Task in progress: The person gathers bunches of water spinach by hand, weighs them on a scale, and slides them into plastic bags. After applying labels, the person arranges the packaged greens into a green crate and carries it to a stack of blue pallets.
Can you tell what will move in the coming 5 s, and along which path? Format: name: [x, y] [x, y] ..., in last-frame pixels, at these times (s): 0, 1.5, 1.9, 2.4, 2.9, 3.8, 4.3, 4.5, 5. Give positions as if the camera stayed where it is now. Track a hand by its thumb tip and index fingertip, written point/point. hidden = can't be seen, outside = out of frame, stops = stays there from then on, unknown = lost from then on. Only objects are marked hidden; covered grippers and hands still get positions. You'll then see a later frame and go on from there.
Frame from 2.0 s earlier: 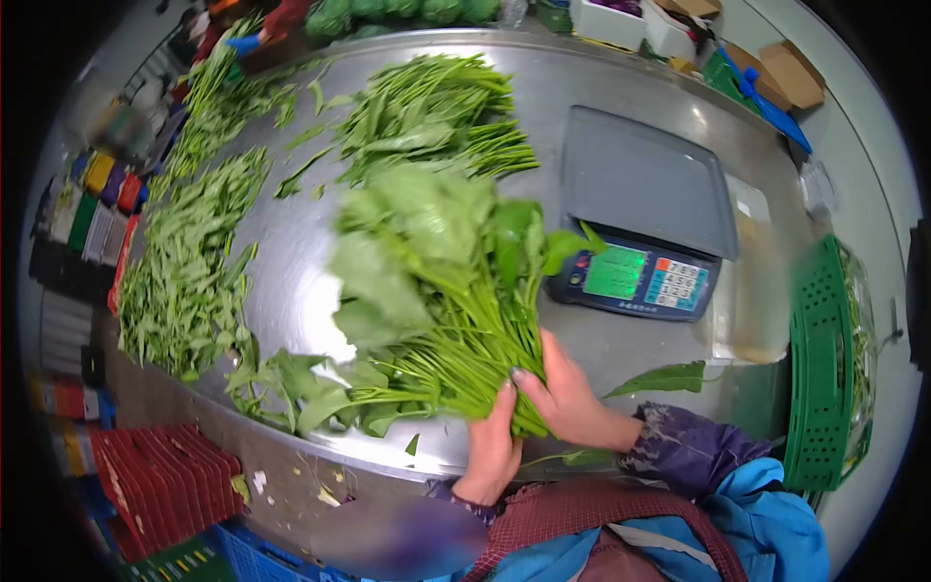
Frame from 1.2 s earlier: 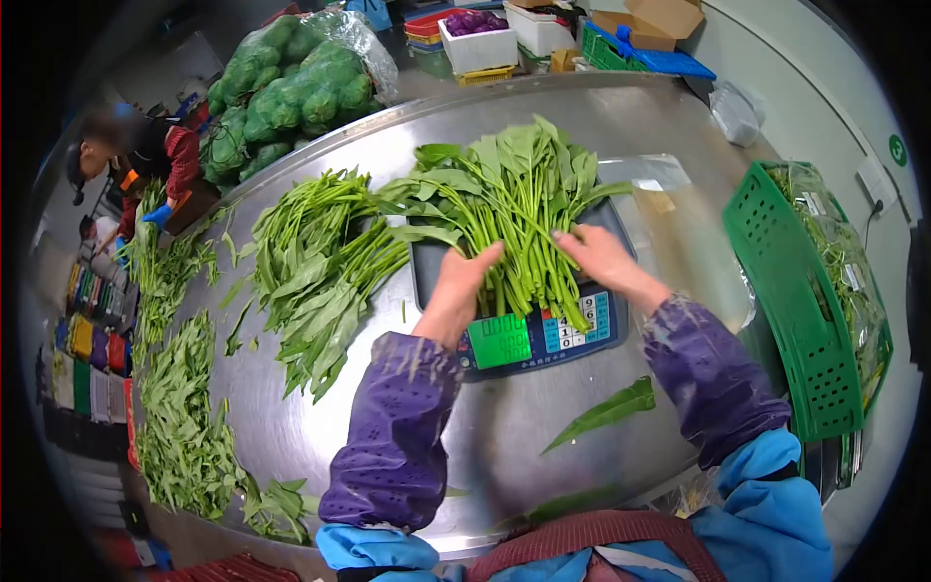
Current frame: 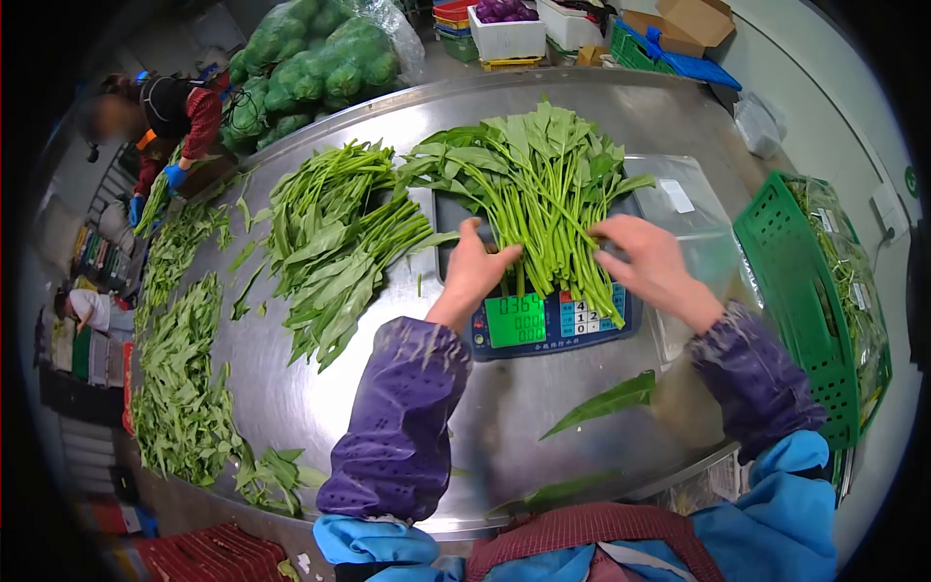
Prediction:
bunch of water spinach: [538, 196] [538, 196] [538, 196] [550, 194] [684, 217] [737, 339] [763, 367] [757, 402] [719, 499]
translucent beige plastic sheet: [695, 393] [695, 393] [695, 393] [695, 393] [695, 393] [712, 372] [727, 399] [720, 423] [693, 472]
left hand: [508, 247]/[472, 222] [449, 339]/[464, 318] [360, 364]/[337, 350] [529, 196]/[503, 208] [691, 292]/[676, 252] [684, 322]/[683, 299] [720, 321]/[736, 304] [717, 357]/[743, 338] [717, 464]/[747, 469]
right hand: [602, 260]/[599, 236] [516, 353]/[522, 338] [656, 251]/[654, 249] [588, 217]/[599, 226] [692, 270]/[683, 273] [761, 387]/[763, 381] [735, 446]/[740, 440] [715, 483]/[722, 472] [763, 486]/[757, 472]

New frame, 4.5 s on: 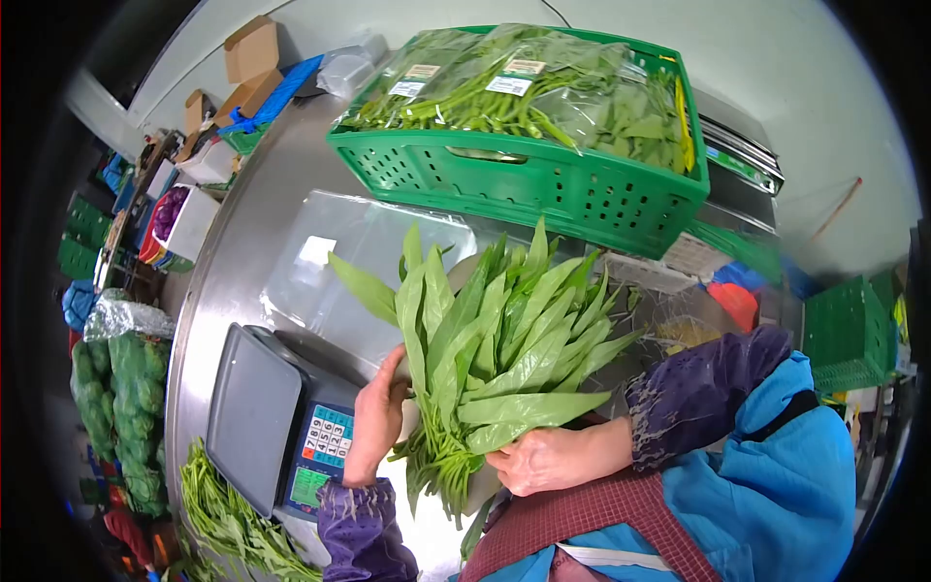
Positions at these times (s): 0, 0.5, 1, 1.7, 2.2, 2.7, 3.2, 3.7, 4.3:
bunch of water spinach: [487, 364] [574, 450] [530, 452] [575, 347] [532, 350] [527, 390] [506, 369] [480, 404] [454, 408]
translucent beige plastic sheet: [487, 407] [535, 443] [531, 438] [562, 352] [527, 356] [519, 385] [502, 363] [471, 374] [449, 376]
clear plastic bag with label: [356, 276] [356, 276] [356, 276] [355, 275] [355, 310] [358, 329] [426, 342] [438, 373] [433, 431]
left hand: [403, 387]/[402, 347] [538, 425]/[577, 395] [501, 498]/[503, 485] [419, 315]/[415, 305] [374, 312]/[372, 310] [367, 343]/[364, 341] [464, 407]/[450, 393] [441, 448]/[415, 430] [457, 487]/[466, 482]
right hand: [525, 472]/[524, 455] [560, 454]/[546, 439] [568, 459]/[526, 398] [608, 385]/[595, 314] [561, 381]/[536, 314] [564, 411]/[530, 347] [488, 379]/[487, 323] [564, 363]/[548, 347] [565, 410]/[560, 406]

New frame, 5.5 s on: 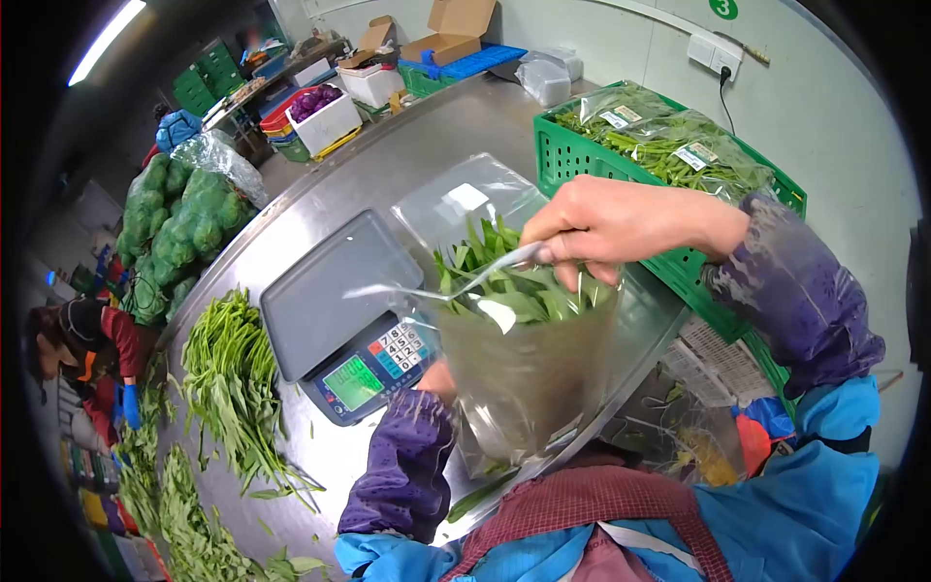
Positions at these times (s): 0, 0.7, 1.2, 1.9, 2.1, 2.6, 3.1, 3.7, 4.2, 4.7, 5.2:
bunch of water spinach: [516, 313] [525, 397] [524, 326] [559, 301] [544, 307] [505, 410] [486, 421] [479, 426] [484, 425] [493, 417] [528, 394]
translucent beige plastic sheet: [524, 364] [529, 198] [458, 143] stops
clear plastic bag with label: [516, 356] [522, 340] [516, 319] [554, 288] [542, 301] [509, 410] [498, 420] [492, 425] [495, 423] [505, 418] [537, 387]
white adhesive backing strip: [473, 281] [508, 252] [484, 199] [505, 148] [537, 144] [571, 337] [594, 362] [604, 377] [607, 388] [609, 346] [618, 319]
left hand: [485, 332]/[498, 330] [490, 318]/[500, 314] [477, 310]/[492, 308] [526, 352]/[516, 324] [495, 339]/[493, 308] [423, 394]/[406, 356] [438, 442]/[420, 414] [441, 441]/[421, 414] [442, 439]/[423, 413] [439, 420]/[416, 392] [449, 323]/[453, 328]
right hand: [553, 258]/[534, 251] [639, 1]/outside [612, 204]/[591, 172] [591, 134]/[605, 149] [628, 132]/[654, 160] [630, 370]/[635, 383] [600, 394]/[584, 394] [512, 442]/[496, 433] [517, 444]/[516, 437] [679, 367]/[674, 341] [667, 373]/[660, 373]

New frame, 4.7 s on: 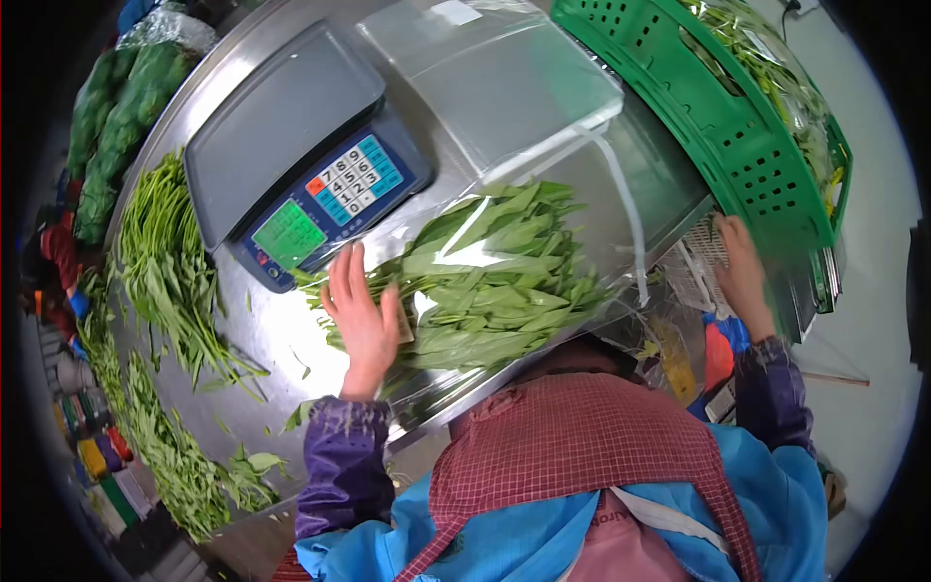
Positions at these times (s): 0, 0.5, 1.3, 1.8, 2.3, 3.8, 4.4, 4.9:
bunch of water spinach: [465, 284] [521, 260] [553, 139] [565, 155] [565, 155] [585, 127] [437, 42] [562, 203]
clear plastic bag with label: [480, 284] [527, 249] [547, 166] [560, 181] [559, 175] [574, 130] [439, 46] [559, 202]
white adhesive backing strip: [633, 215] [668, 184] [578, 302] [589, 303] hidden hidden hidden hidden
left hand: [394, 285]/[364, 247] [414, 148]/[420, 156] [497, 302]/[493, 290] [482, 300]/[507, 302] [454, 305]/[461, 291] [497, 226]/[493, 204] [424, 219]/[410, 178] [495, 213]/[507, 195]
right hand: [701, 265]/[702, 232] [716, 279]/[706, 275] [617, 224]/[622, 179] [496, 321]/[502, 308] [686, 389]/[685, 369] [786, 52]/[742, 28] [755, 45]/[710, 36] [648, 266]/[627, 217]

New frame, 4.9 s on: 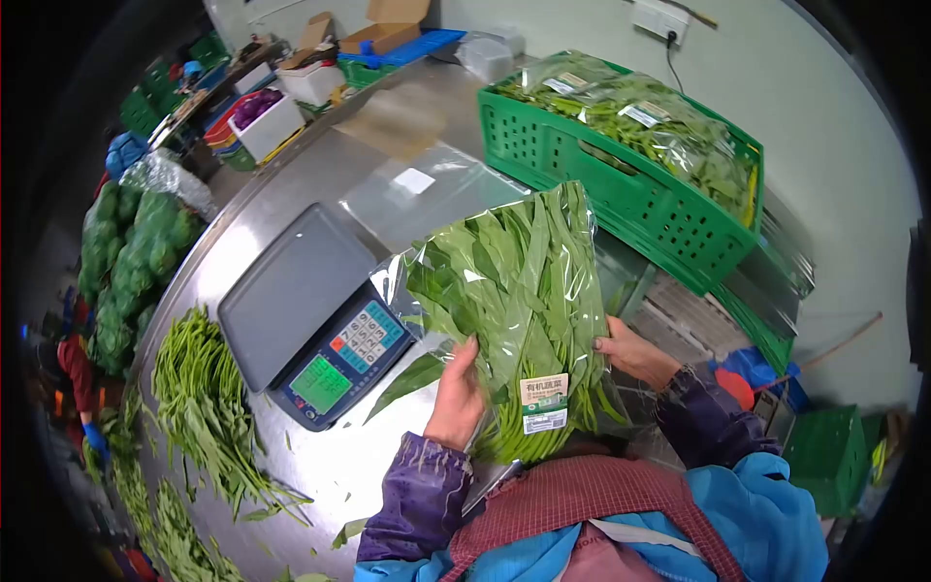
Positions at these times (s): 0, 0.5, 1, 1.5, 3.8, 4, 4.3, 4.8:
bunch of water spinach: [516, 320] [666, 190] [710, 160] [712, 169] [766, 443] outside outside outside
clear plastic bag with label: [516, 320] [664, 191] [708, 160] [710, 170] [765, 443] outside outside outside
green crate of bagged greens: [628, 160] [628, 160] [628, 160] [628, 160] [859, 446] [833, 528] outside outside
left hand: [472, 340]/[480, 325] [540, 267]/[552, 249] [684, 187]/[671, 163] [689, 201]/[687, 157] [814, 187]/[792, 182] [858, 346]/[859, 341] [804, 557]/[800, 542] outside
right hand: [590, 342]/[574, 313] [747, 202]/[731, 184] [753, 170]/[759, 153] [717, 187]/[710, 149] [809, 514]/[796, 514] outside outside outside

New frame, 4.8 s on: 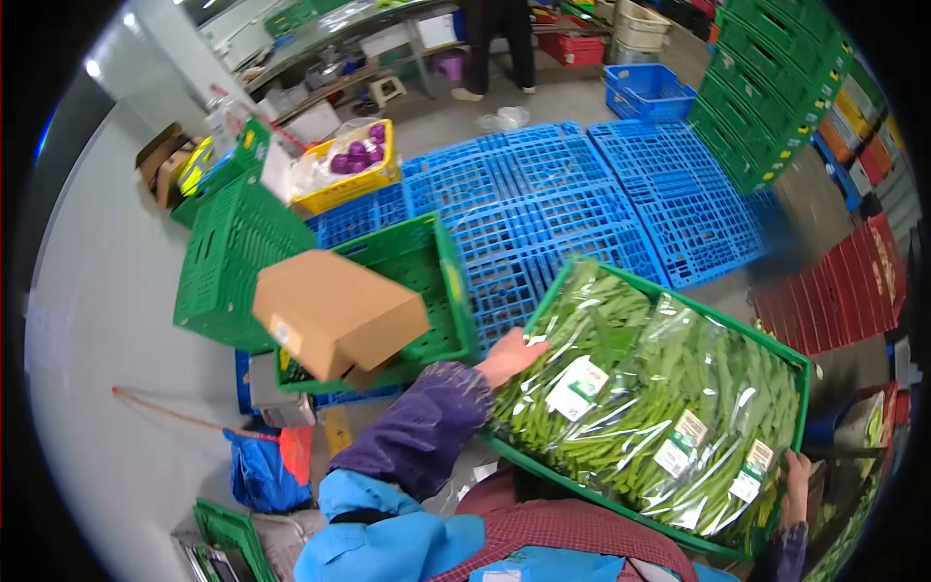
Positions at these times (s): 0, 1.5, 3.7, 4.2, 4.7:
bunch of water spinach: [579, 364] [578, 267] hidden hidden hidden
clear plastic bag with label: [579, 364] [578, 267] hidden hidden hidden
green crate of bagged greens: [650, 404] [609, 261] hidden hidden hidden
empty green folding crate: [218, 259] [218, 259] [247, 333] [222, 424] outside
left hand: [547, 341]/[524, 337] [512, 456]/[510, 456] [175, 430]/[183, 425] [144, 406]/[152, 398] outside
right hand: [790, 444]/[787, 448] [636, 280]/[639, 274] [182, 325]/[171, 324] [160, 391]/[136, 399] [144, 497]/[145, 503]

